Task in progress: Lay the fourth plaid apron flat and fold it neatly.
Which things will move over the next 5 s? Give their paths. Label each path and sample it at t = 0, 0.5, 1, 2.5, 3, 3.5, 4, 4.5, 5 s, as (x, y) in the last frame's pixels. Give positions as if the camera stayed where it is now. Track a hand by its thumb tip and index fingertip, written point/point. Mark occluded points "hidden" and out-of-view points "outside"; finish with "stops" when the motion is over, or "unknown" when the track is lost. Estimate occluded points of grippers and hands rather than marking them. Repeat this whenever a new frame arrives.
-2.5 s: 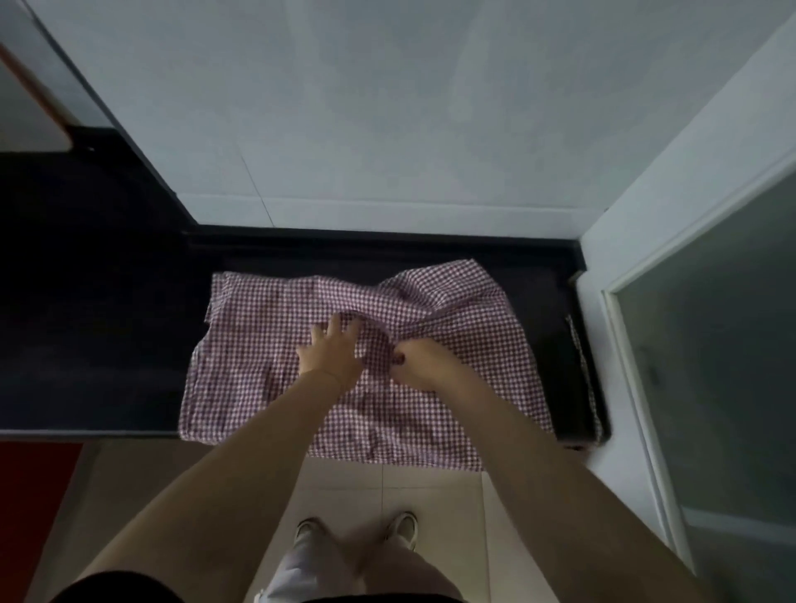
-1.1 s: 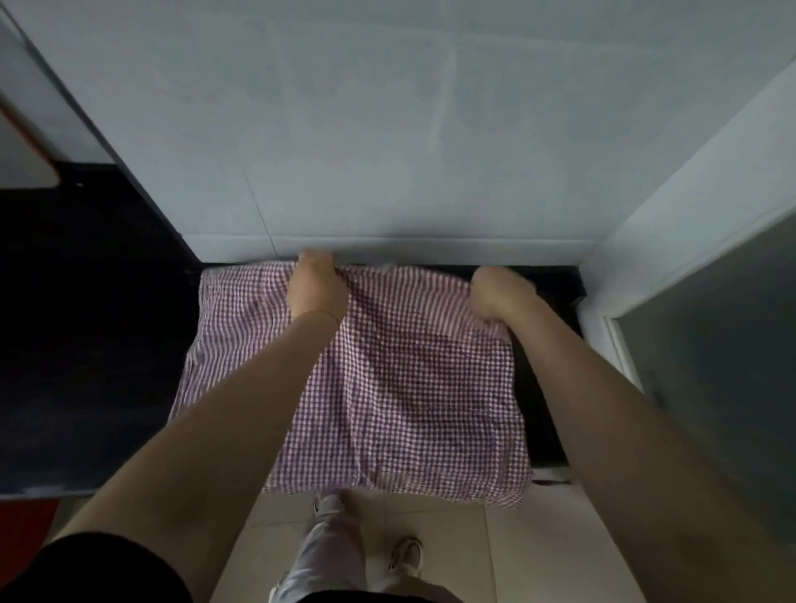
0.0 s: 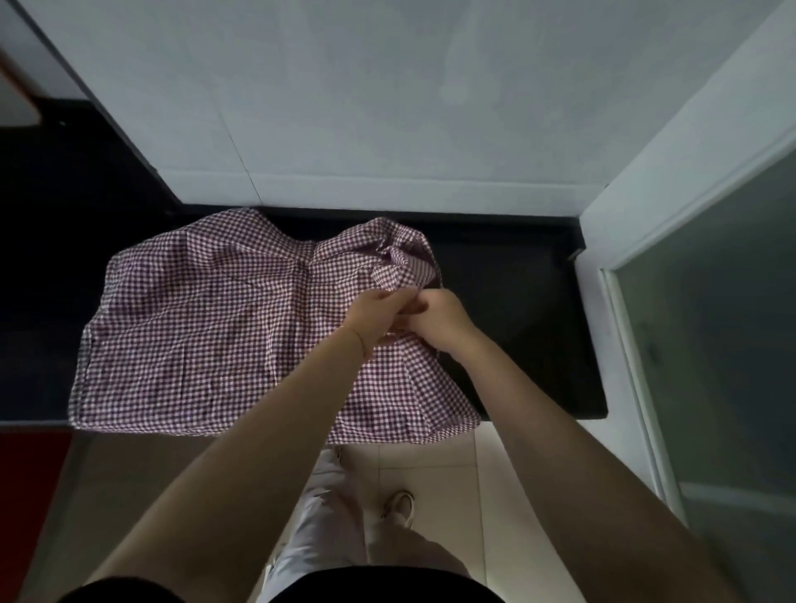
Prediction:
red plaid apron: (274, 333) (290, 331) (300, 306) (291, 328) (350, 329) (361, 348) (369, 307) (350, 309) (288, 316)
left hand: (417, 285)/(410, 304) (390, 280)/(399, 282) (343, 319)/(314, 301) (392, 336)/(377, 267) (319, 270)/(309, 252) (327, 287)/(336, 251) (318, 204)/(324, 156) (328, 314)/(320, 262) (371, 310)/(341, 291)
right hand: (392, 316)/(396, 319) (405, 296)/(404, 300) (503, 231)/(506, 249) (443, 284)/(452, 296) (503, 262)/(516, 251) (440, 290)/(448, 283) (459, 215)/(450, 229) (411, 288)/(413, 279) (468, 295)/(483, 281)

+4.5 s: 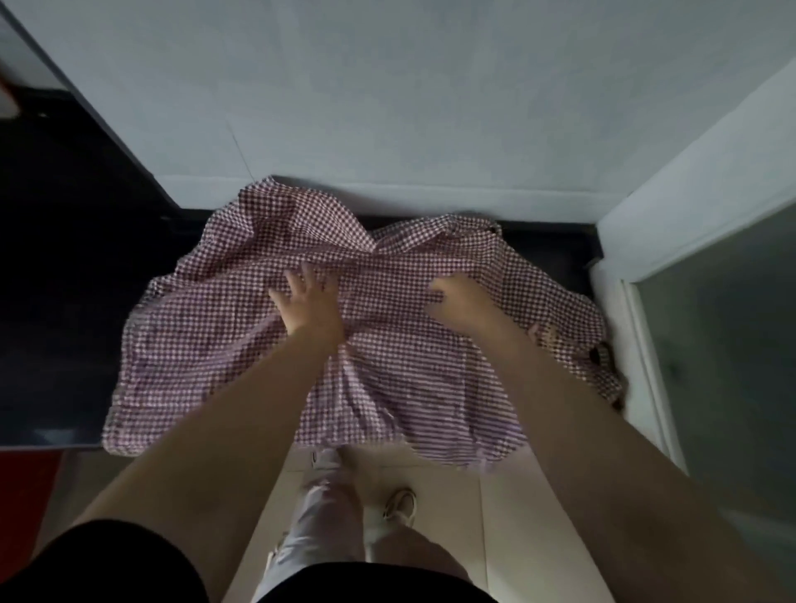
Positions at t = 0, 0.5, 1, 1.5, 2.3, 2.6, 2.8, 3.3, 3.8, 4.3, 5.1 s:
red plaid apron: (363, 323) (298, 332) (289, 333) (314, 337) (396, 346) (393, 335) (391, 329) (394, 329) (399, 341) (392, 350) (418, 330)
left hand: (339, 327)/(330, 272) (383, 322)/(352, 302) (428, 371)/(403, 300) (417, 357)/(400, 301) (350, 351)/(326, 318) (363, 356)/(332, 294) (362, 338)/(332, 277) (362, 361)/(342, 321) (329, 454)/(341, 456) (297, 445)/(292, 442) (322, 387)/(318, 357)
right hand: (427, 301)/(427, 291) (486, 308)/(500, 294) (514, 317)/(526, 324) (441, 374)/(451, 312) (457, 322)/(466, 333) (429, 361)/(446, 289) (430, 347)/(448, 275) (399, 366)/(434, 308) (394, 459)/(386, 482) (396, 444)/(394, 448) (373, 413)/(411, 364)

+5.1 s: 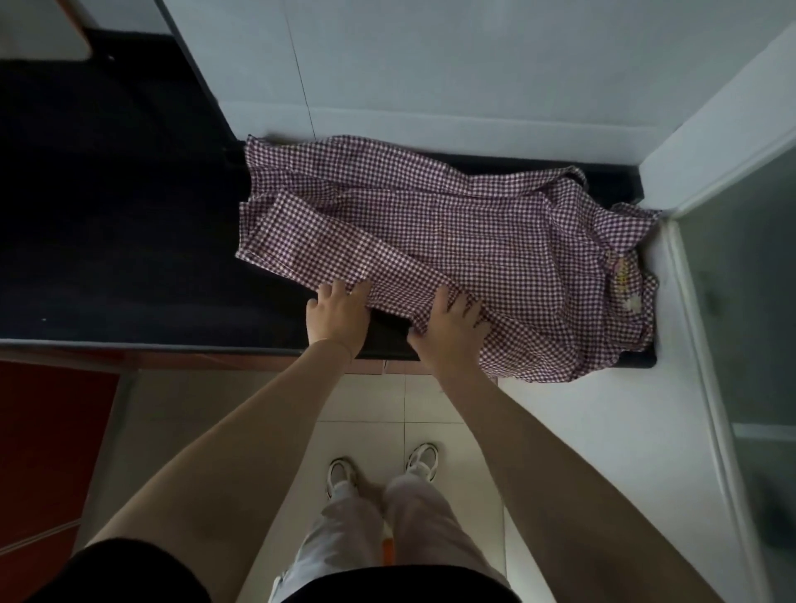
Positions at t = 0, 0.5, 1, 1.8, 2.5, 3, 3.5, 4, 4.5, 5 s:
red plaid apron: (458, 255) (455, 249) (423, 223) (425, 223) (424, 307) (412, 295) (398, 294) (415, 298) (451, 291) (446, 281)
left hand: (366, 305)/(362, 279) (351, 265)/(343, 282) (315, 139)/(312, 160) (298, 149)/(308, 168) (325, 227)/(312, 231) (326, 234)/(315, 225) (330, 189)/(328, 195) (384, 226)/(387, 220) (399, 226)/(397, 222) (417, 204)/(402, 189)
right hand: (412, 333)/(449, 290) (509, 307)/(517, 303) (612, 167)/(596, 175) (601, 154)/(586, 166) (538, 249)/(545, 235) (458, 213)/(461, 211) (434, 224)/(445, 216) (508, 222)/(511, 225) (536, 196)/(537, 200) (512, 180)/(516, 159)

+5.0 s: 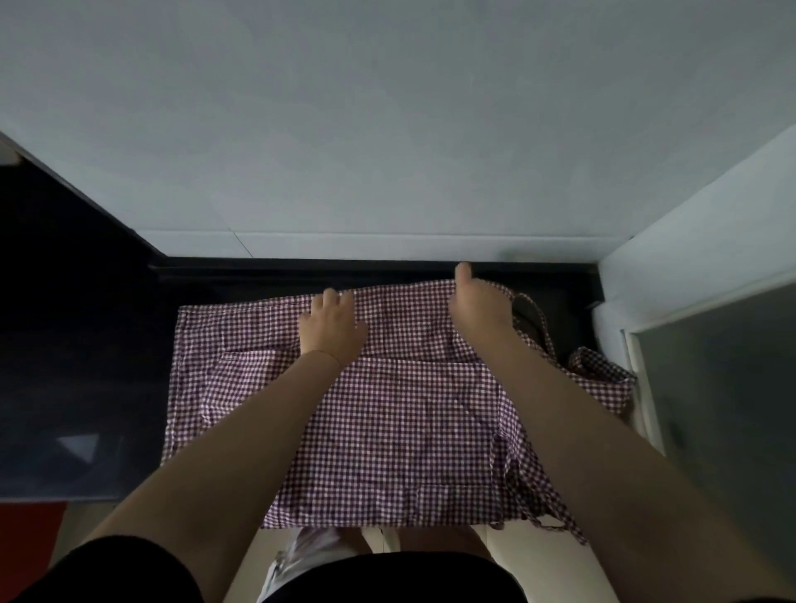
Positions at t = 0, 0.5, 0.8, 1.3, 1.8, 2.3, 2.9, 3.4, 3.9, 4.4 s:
red plaid apron: (392, 404) (388, 398) (377, 397) (363, 380) (363, 365) (357, 390) (357, 391) (352, 381) (325, 388) (340, 390)
left hand: (360, 320)/(345, 302) (321, 340)/(310, 324) (270, 335)/(255, 331) (232, 302)/(231, 302) (214, 295)/(207, 279) (294, 359)/(288, 295) (279, 326)/(281, 291) (349, 342)/(309, 306) (379, 380)/(344, 312) (347, 330)/(350, 293)
right hand: (460, 292)/(465, 268) (414, 317)/(420, 310) (370, 349)/(376, 331) (372, 296)/(383, 304) (372, 281)/(390, 291) (357, 324)/(378, 329) (460, 299)/(477, 304) (445, 321)/(478, 325) (511, 371)/(522, 367) (426, 313)/(431, 324)

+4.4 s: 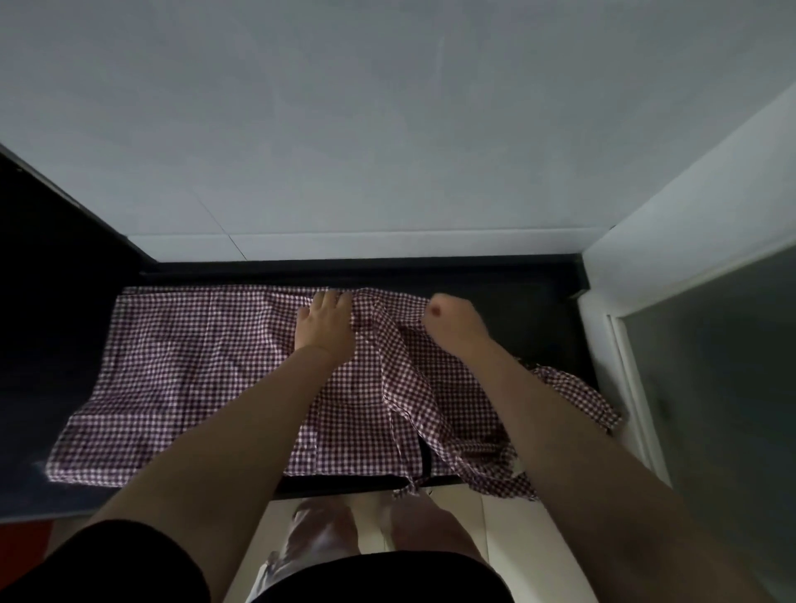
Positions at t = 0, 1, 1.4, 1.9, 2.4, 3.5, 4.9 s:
red plaid apron: (342, 388) (338, 380) (331, 381) (328, 373) (304, 374) (288, 363) (278, 368)
left hand: (345, 328)/(346, 292) (319, 293)/(314, 297) (318, 297)/(315, 298) (323, 288)/(316, 269) (361, 379)/(361, 310) (400, 329)/(377, 317) (408, 329)/(413, 325)
right hand: (424, 308)/(429, 319) (383, 302)/(395, 292) (452, 329)/(462, 317) (443, 296)/(480, 269) (501, 338)/(510, 332) (478, 272)/(482, 298) (546, 327)/(542, 331)

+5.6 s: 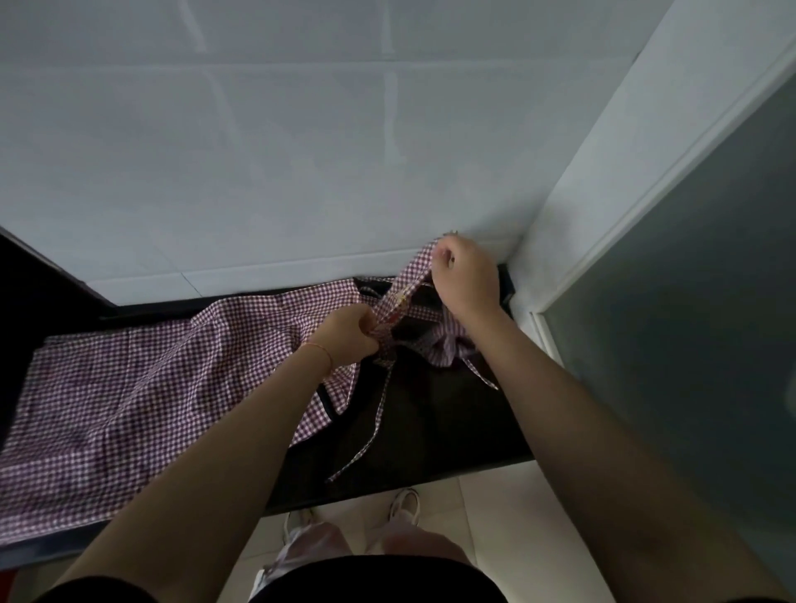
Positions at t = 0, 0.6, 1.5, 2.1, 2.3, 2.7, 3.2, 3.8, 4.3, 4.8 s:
red plaid apron: (236, 385) (264, 396) (268, 395) (270, 402) stops
left hand: (371, 343)/(368, 335) (369, 398)/(343, 348) (364, 395)/(323, 327) (367, 393)/(321, 326) (368, 391)/(321, 328) (345, 330)/(332, 301) (344, 343)/(332, 309) (344, 339)/(334, 308) (328, 356)/(311, 328) (341, 350)/(309, 319)
right hand: (442, 253)/(440, 263) (411, 396)/(427, 368) (480, 309)/(481, 300) (431, 312)/(434, 311) (486, 294)/(487, 288) (393, 291)/(386, 290) (415, 301)/(409, 301) (458, 260)/(462, 262) (356, 323)/(367, 324) (377, 331)/(378, 339)

